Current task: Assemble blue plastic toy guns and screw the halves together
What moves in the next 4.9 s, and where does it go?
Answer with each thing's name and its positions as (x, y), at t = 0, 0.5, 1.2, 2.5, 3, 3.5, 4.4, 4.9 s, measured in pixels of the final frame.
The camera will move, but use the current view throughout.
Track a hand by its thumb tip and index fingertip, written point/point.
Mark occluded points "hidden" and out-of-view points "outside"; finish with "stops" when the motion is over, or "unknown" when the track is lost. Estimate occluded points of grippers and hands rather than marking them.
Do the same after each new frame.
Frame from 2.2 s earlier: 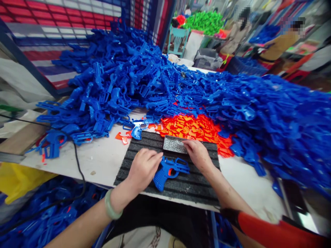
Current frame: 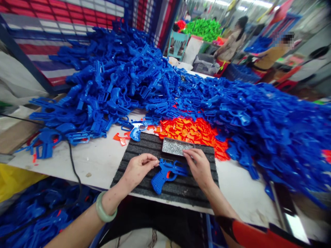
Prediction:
blue toy gun with orange trigger: (165, 173) (166, 172) (166, 172) (173, 170) (173, 169) (172, 169) (169, 171) (166, 171)
red electric screwdriver: (261, 236) (261, 236) (261, 236) (284, 232) (262, 183) (252, 183) (264, 201) (234, 192)
left hand: (158, 162)/(157, 162) (161, 162)/(162, 162) (172, 147)/(168, 148) (174, 173)/(173, 175) (174, 179)/(174, 180) (174, 179)/(175, 180) (169, 185)/(173, 174) (162, 192)/(167, 180)
right hand: (185, 154)/(181, 152) (182, 148)/(180, 148) (191, 159)/(190, 157) (270, 226)/(279, 204) (217, 168)/(225, 163) (208, 168)/(214, 163) (212, 178)/(220, 167) (194, 178)/(202, 173)

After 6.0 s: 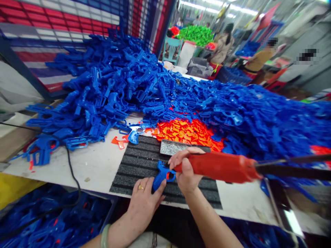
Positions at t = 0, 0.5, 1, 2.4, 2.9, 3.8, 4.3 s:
red electric screwdriver: (217, 167) (218, 181) (218, 195) (273, 219) (286, 227) (279, 235) (279, 235)
blue toy gun half shell: (134, 132) (134, 132) (134, 132) (134, 132) (136, 130) (153, 175) (158, 174)
left hand: (160, 192)/(165, 181) (161, 192)/(166, 181) (160, 192)/(166, 183) (110, 204)/(113, 190) (136, 139)/(134, 130) (141, 192)/(148, 197) (128, 146)/(126, 139)

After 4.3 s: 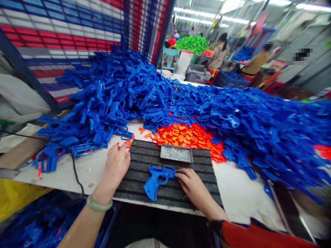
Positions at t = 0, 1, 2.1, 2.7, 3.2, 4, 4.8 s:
blue toy gun half shell: (157, 178) (171, 176) (171, 174) (171, 174) (168, 173) stops
orange plastic trigger: (127, 144) (176, 179) (172, 178) (172, 175) (171, 172) (170, 176) (170, 176)
blue toy gun cover half: hidden hidden hidden hidden hidden (222, 142) (170, 211)
left hand: (128, 151)/(127, 145) (180, 171)/(178, 173) (175, 181)/(175, 178) (173, 181)/(172, 177) (170, 190)/(171, 174) (162, 186)/(166, 175) (176, 209)/(173, 205)
right hand: (181, 179)/(173, 175) (181, 178)/(177, 173) (177, 175)/(175, 175) (176, 175)/(175, 176) (185, 172)/(182, 167) (221, 141)/(223, 140) (184, 198)/(175, 184)

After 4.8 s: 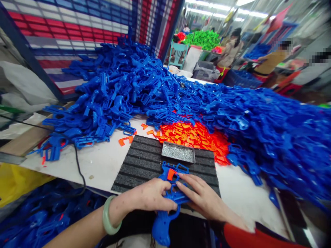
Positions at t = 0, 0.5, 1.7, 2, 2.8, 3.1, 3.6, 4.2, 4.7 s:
blue toy gun cover half: (168, 210) (167, 175) (168, 175) (168, 175) (169, 174) (169, 174) (169, 173) (173, 180) (175, 185)
left hand: (174, 209)/(171, 205) (164, 191)/(158, 169) (164, 193)/(166, 181) (164, 193)/(167, 182) (165, 193)/(168, 182) (165, 193)/(168, 182) (165, 193)/(168, 183) (160, 192)/(163, 184) (161, 196)/(166, 184)
right hand: (184, 198)/(175, 184) (184, 176)/(183, 163) (185, 178)/(182, 168) (185, 178)/(182, 168) (186, 178)/(183, 168) (185, 177)/(181, 167) (185, 172)/(186, 166) (187, 182)/(186, 172) (186, 193)/(183, 183)

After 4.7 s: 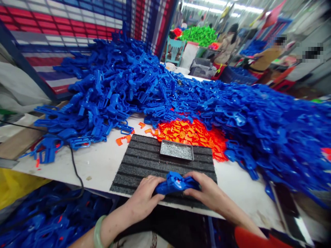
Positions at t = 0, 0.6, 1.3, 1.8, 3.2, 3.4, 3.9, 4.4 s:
blue toy gun cover half: (175, 183) (175, 179) (167, 175) stops
left hand: (161, 194)/(166, 182) (167, 186)/(169, 175) (170, 150)/(170, 152) (172, 146)/(169, 147) (158, 182)/(157, 184) (157, 184)/(156, 186) (156, 189)/(158, 188) (153, 186)/(153, 184)
right hand: (186, 190)/(183, 180) (184, 187)/(183, 181) (180, 152)/(177, 149) (179, 149)/(178, 149) (183, 150)/(180, 148) (180, 162)/(177, 160) (168, 182)/(164, 179) (175, 171)/(170, 167)

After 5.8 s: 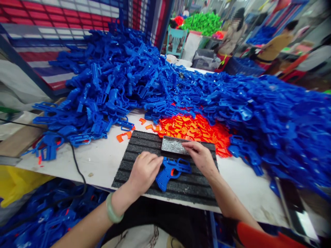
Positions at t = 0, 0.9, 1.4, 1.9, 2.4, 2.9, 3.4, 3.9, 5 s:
red electric screwdriver: (266, 238) (266, 238) (266, 238) (266, 238) (266, 238) (266, 238) (266, 238) (266, 238) (257, 175)
blue toy gun cover half: (168, 170) (168, 170) (167, 171) (168, 170) (168, 170) (168, 170) (168, 170) (168, 170) (176, 166)
left hand: (160, 163)/(164, 159) (174, 143)/(173, 145) (166, 161)/(167, 158) (161, 159)/(159, 159) (165, 158)/(167, 160) (164, 150)/(166, 148) (171, 145)/(168, 146) (174, 143)/(170, 146) (179, 177)/(179, 177)
right hand: (185, 147)/(182, 146) (182, 165)/(180, 165) (180, 164)/(178, 164) (184, 149)/(181, 147) (183, 146)/(182, 148) (186, 146)/(183, 146) (192, 166)/(191, 168) (190, 167)/(188, 168) (217, 161)/(228, 158)

